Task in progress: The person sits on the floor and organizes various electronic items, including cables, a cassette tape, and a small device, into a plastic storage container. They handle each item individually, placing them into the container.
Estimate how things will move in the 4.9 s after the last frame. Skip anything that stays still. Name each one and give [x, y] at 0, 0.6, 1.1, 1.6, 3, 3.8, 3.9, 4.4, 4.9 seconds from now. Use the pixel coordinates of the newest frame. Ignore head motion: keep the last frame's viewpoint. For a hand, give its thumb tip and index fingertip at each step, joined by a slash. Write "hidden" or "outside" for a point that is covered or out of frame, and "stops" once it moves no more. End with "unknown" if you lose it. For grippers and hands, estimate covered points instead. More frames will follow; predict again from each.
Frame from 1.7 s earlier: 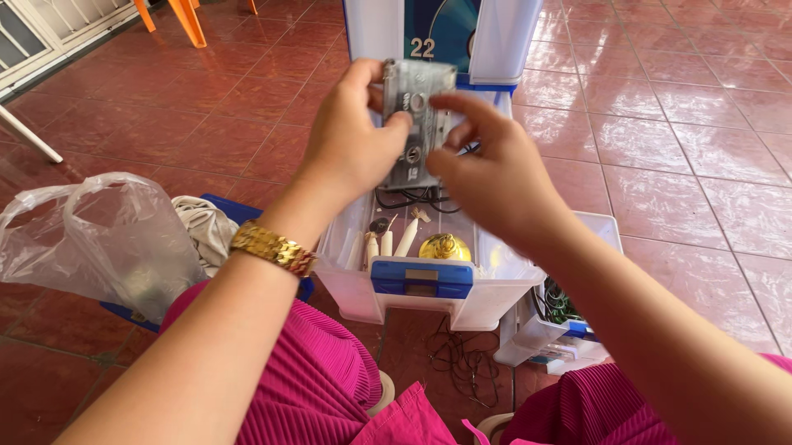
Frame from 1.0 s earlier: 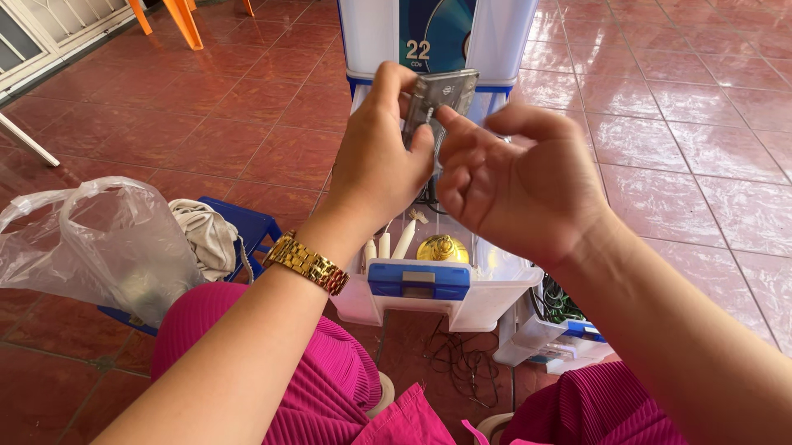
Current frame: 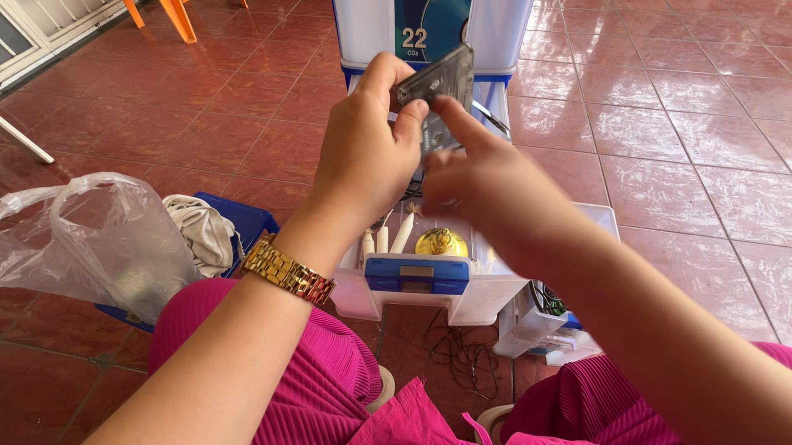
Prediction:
clear gray cassette tape: [438, 109] [424, 139] [417, 133] [411, 115] [424, 123] [626, 94] [631, 101] [614, 110] [615, 113]
left hand: [421, 102]/[410, 84] [418, 103]/[405, 78] [406, 100]/[392, 80] [391, 91]/[379, 74] [404, 129]/[418, 114] [599, 99]/[589, 91] [603, 98]/[594, 94] [585, 120]/[572, 103] [585, 118]/[572, 89]
right hand: [434, 198]/[436, 115] [445, 197]/[437, 108] [446, 178]/[442, 123] [430, 218]/[428, 158] [490, 187]/[469, 121] [673, 167]/[681, 96] [673, 166]/[683, 93] [696, 122]/[678, 85] [634, 170]/[645, 116]

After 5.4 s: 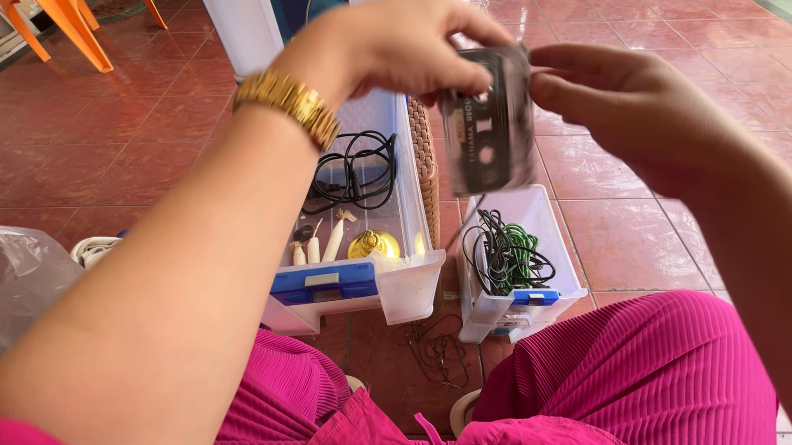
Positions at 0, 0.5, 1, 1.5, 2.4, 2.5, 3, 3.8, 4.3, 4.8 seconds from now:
clear gray cassette tape: [488, 121] [478, 87] [464, 94] [465, 95] [429, 86] [430, 74] [420, 90] [413, 83] [411, 91] [440, 71]
left hand: [483, 80]/[505, 54] [475, 78]/[476, 66] [466, 71]/[469, 69] [461, 77]/[466, 72] [409, 69]/[424, 61] [405, 68]/[418, 52] [381, 113]/[384, 82] [377, 106]/[377, 67] [372, 112]/[375, 77] [400, 94]/[403, 55]
right hand: [543, 93]/[534, 70] [554, 85]/[548, 51] [512, 135]/[488, 90] [525, 117]/[504, 69] [460, 103]/[455, 65] [457, 92]/[458, 57] [440, 129]/[440, 88] [445, 140]/[442, 73] [465, 130]/[445, 73] [476, 130]/[468, 66]

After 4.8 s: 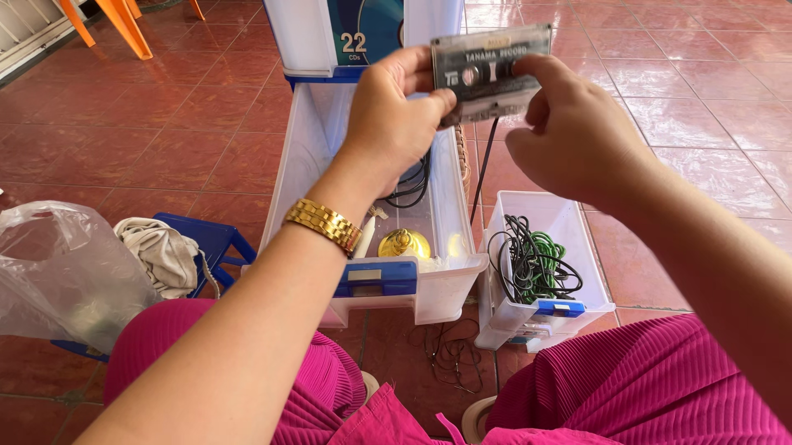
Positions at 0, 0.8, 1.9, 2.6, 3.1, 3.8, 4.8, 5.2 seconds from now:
clear gray cassette tape: [493, 74] [495, 79] [468, 85] [449, 95] [455, 97] [470, 80] [472, 88] [468, 79]
left hand: [450, 95]/[456, 56] [452, 97]/[457, 55] [425, 107]/[425, 68] [419, 115]/[410, 64] [430, 137]/[426, 75] [438, 109]/[429, 45] [440, 118]/[435, 56] [434, 114]/[423, 52]
right hand: [525, 135]/[520, 70] [539, 127]/[546, 74] [547, 55]/[506, 45] [523, 138]/[486, 71] [486, 137]/[474, 90] [531, 127]/[502, 64] [506, 116]/[495, 72] [516, 121]/[509, 64]

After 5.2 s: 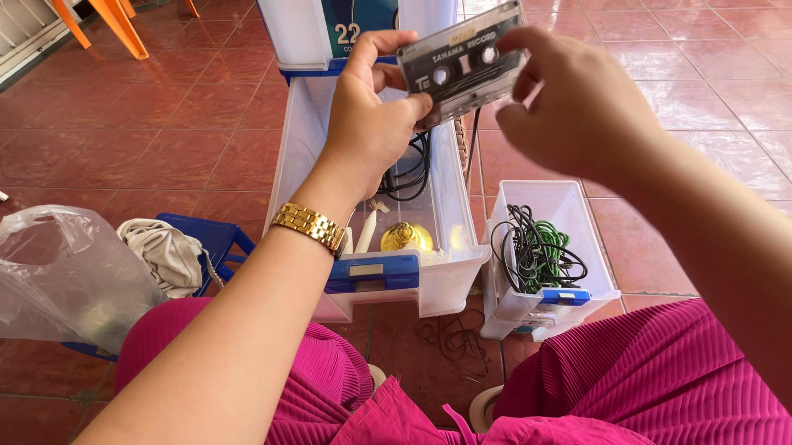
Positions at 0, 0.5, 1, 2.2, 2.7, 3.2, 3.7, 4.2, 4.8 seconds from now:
clear gray cassette tape: [464, 66] [484, 66] [476, 76] [474, 74] [467, 84] [392, 78] [323, 117] [315, 106] [353, 104]
left hand: [430, 103]/[417, 39] [450, 101]/[443, 31] [441, 108]/[434, 45] [437, 101]/[439, 36] [430, 109]/[426, 48] [356, 107]/[348, 40] [286, 113]/[282, 91] [301, 140]/[299, 77] [333, 112]/[345, 81]
right hand: [514, 107]/[506, 48] [514, 104]/[508, 56] [526, 126]/[520, 62] [513, 126]/[496, 62] [509, 136]/[505, 71] [439, 82]/[423, 71] [394, 141]/[349, 86] [352, 125]/[334, 89] [425, 123]/[371, 75]

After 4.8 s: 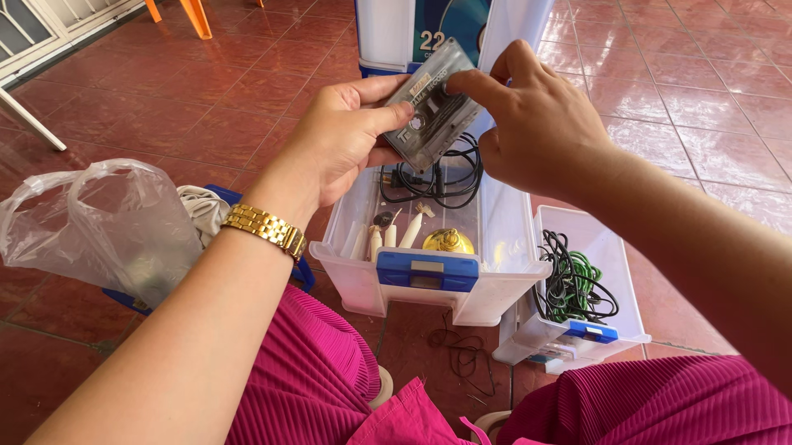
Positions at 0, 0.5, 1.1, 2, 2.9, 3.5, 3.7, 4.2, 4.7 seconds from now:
clear gray cassette tape: [432, 105] [459, 98] [461, 78] [460, 81] [464, 87] [454, 119] [456, 139] [477, 77] [471, 105]
left hand: [413, 110]/[427, 83] [437, 112]/[447, 76] [441, 89]/[451, 46] [434, 97]/[447, 56] [440, 96]/[457, 57] [439, 116]/[454, 97] [440, 127]/[450, 111] [457, 111]/[478, 69] [469, 87]/[468, 98]
right hand: [498, 133]/[454, 80] [496, 116]/[485, 72] [493, 136]/[488, 65] [482, 138]/[478, 76] [488, 150]/[476, 86] [516, 155]/[491, 92] [517, 161]/[482, 112] [534, 108]/[497, 73] [531, 123]/[503, 76]

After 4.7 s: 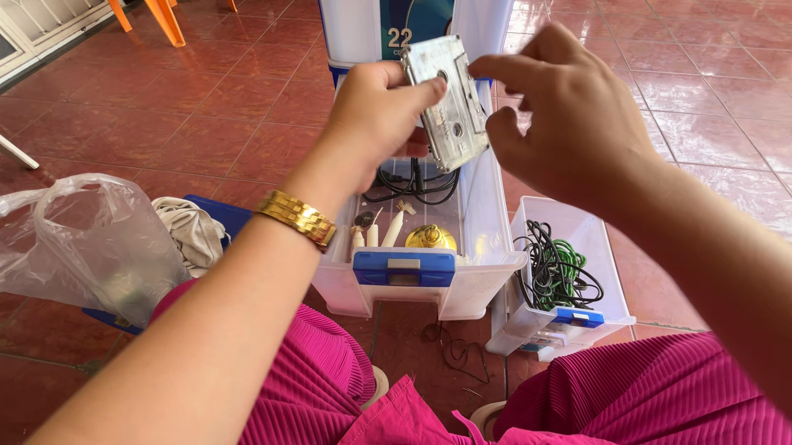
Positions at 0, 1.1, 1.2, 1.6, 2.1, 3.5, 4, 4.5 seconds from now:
clear gray cassette tape: [444, 103] [470, 89] [471, 85] [416, 129] [403, 107] [407, 118] [401, 127] [408, 101]
left hand: [441, 85]/[440, 96] [469, 73]/[467, 48] [459, 83]/[464, 40] [410, 108]/[405, 100] [399, 70]/[400, 66] [402, 110]/[399, 72] [400, 97]/[399, 76] [406, 72]/[419, 43]
right hand: [503, 119]/[473, 73] [503, 141]/[476, 81] [492, 123]/[474, 78] [460, 156]/[448, 100] [444, 131]/[420, 81] [447, 139]/[432, 92] [438, 161]/[413, 108] [451, 99]/[446, 70]

